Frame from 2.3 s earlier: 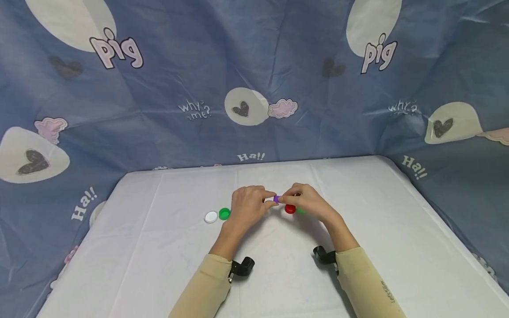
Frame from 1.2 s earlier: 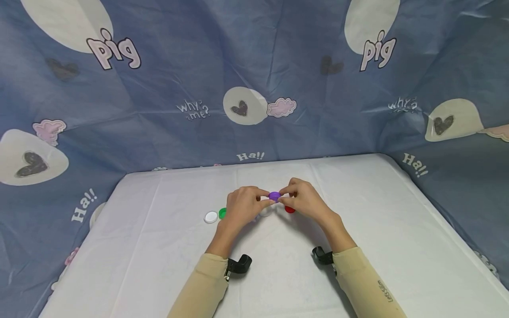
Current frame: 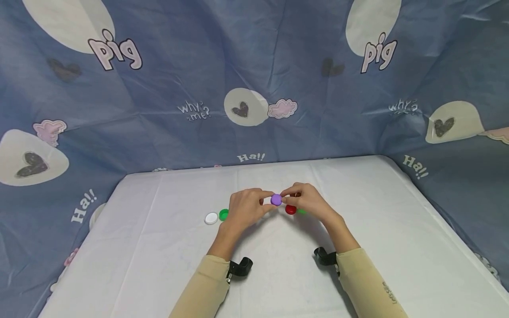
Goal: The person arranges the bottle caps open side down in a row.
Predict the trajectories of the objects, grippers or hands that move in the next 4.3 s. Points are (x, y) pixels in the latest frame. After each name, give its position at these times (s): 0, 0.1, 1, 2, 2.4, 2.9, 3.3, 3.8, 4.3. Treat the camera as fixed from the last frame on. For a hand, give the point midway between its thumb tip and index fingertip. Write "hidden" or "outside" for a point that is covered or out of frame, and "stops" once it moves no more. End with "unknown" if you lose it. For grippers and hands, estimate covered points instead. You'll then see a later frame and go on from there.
left hand: (271, 201) (270, 201) (268, 202) (272, 209) (272, 210) (271, 209) (267, 209) (256, 210) (256, 211)
right hand: (275, 199) (275, 199) (274, 202) (276, 209) (277, 212) (277, 210) (270, 210) (261, 210) (260, 213)

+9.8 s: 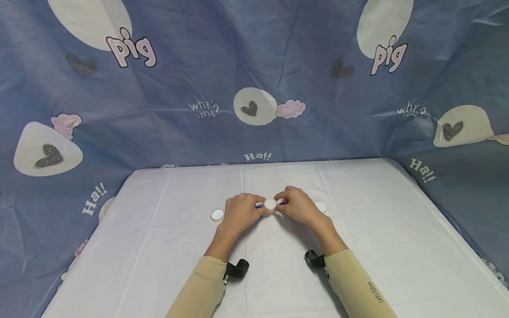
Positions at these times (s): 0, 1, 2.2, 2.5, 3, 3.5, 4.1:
left hand: (263, 205) (263, 210) (252, 211) (251, 212) (250, 212) (251, 210) (252, 207)
right hand: (269, 204) (271, 209) (260, 209) (256, 212) (253, 213) (252, 210) (255, 206)

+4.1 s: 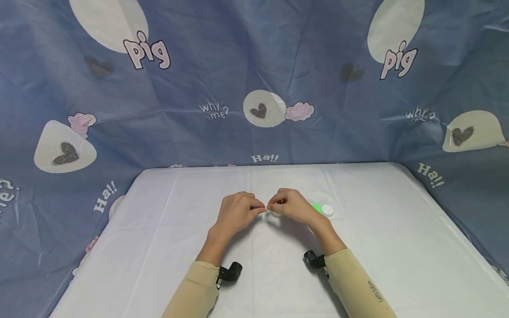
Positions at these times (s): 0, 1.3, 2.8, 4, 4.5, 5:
dark blue bottle cap: hidden (247, 221) (261, 206) (260, 201) (261, 203) (264, 201)
left hand: (260, 208) (240, 219) (255, 208) (253, 204) (254, 207) (258, 202)
right hand: (263, 207) (252, 220) (256, 208) (257, 203) (258, 205) (262, 202)

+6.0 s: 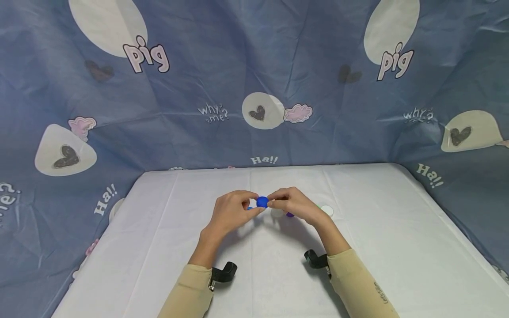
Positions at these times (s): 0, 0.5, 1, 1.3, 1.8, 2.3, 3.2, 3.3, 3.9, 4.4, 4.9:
light blue bottle cap: (251, 209) (251, 209) (251, 209) (251, 209) (251, 209) (251, 209) (251, 209) (251, 209) (244, 210) (243, 203) (243, 196)
left hand: (256, 205) (257, 204) (255, 207) (256, 208) (257, 212) (258, 213) (243, 209) (241, 210) (242, 214) (243, 208) (244, 199)
right hand: (261, 203) (260, 204) (259, 206) (260, 209) (261, 212) (262, 212) (251, 209) (248, 210) (246, 212) (244, 207) (246, 201)

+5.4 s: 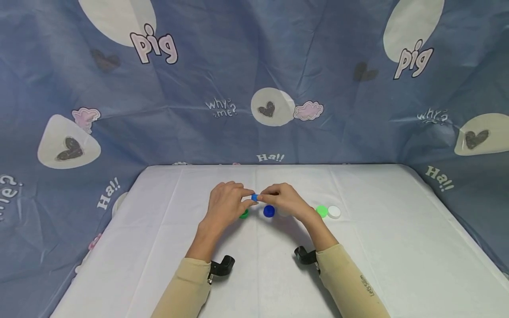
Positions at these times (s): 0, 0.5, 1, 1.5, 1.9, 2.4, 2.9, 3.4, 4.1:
light blue bottle cap: (254, 198) (256, 194) (257, 198) (258, 198) (256, 198) (256, 199) (254, 201) (255, 205) (256, 210)
left hand: (250, 199) (250, 200) (251, 202) (253, 199) (251, 199) (250, 200) (250, 202) (249, 206) (250, 211)
right hand: (252, 198) (253, 195) (254, 197) (255, 198) (254, 196) (253, 199) (251, 201) (253, 205) (254, 211)

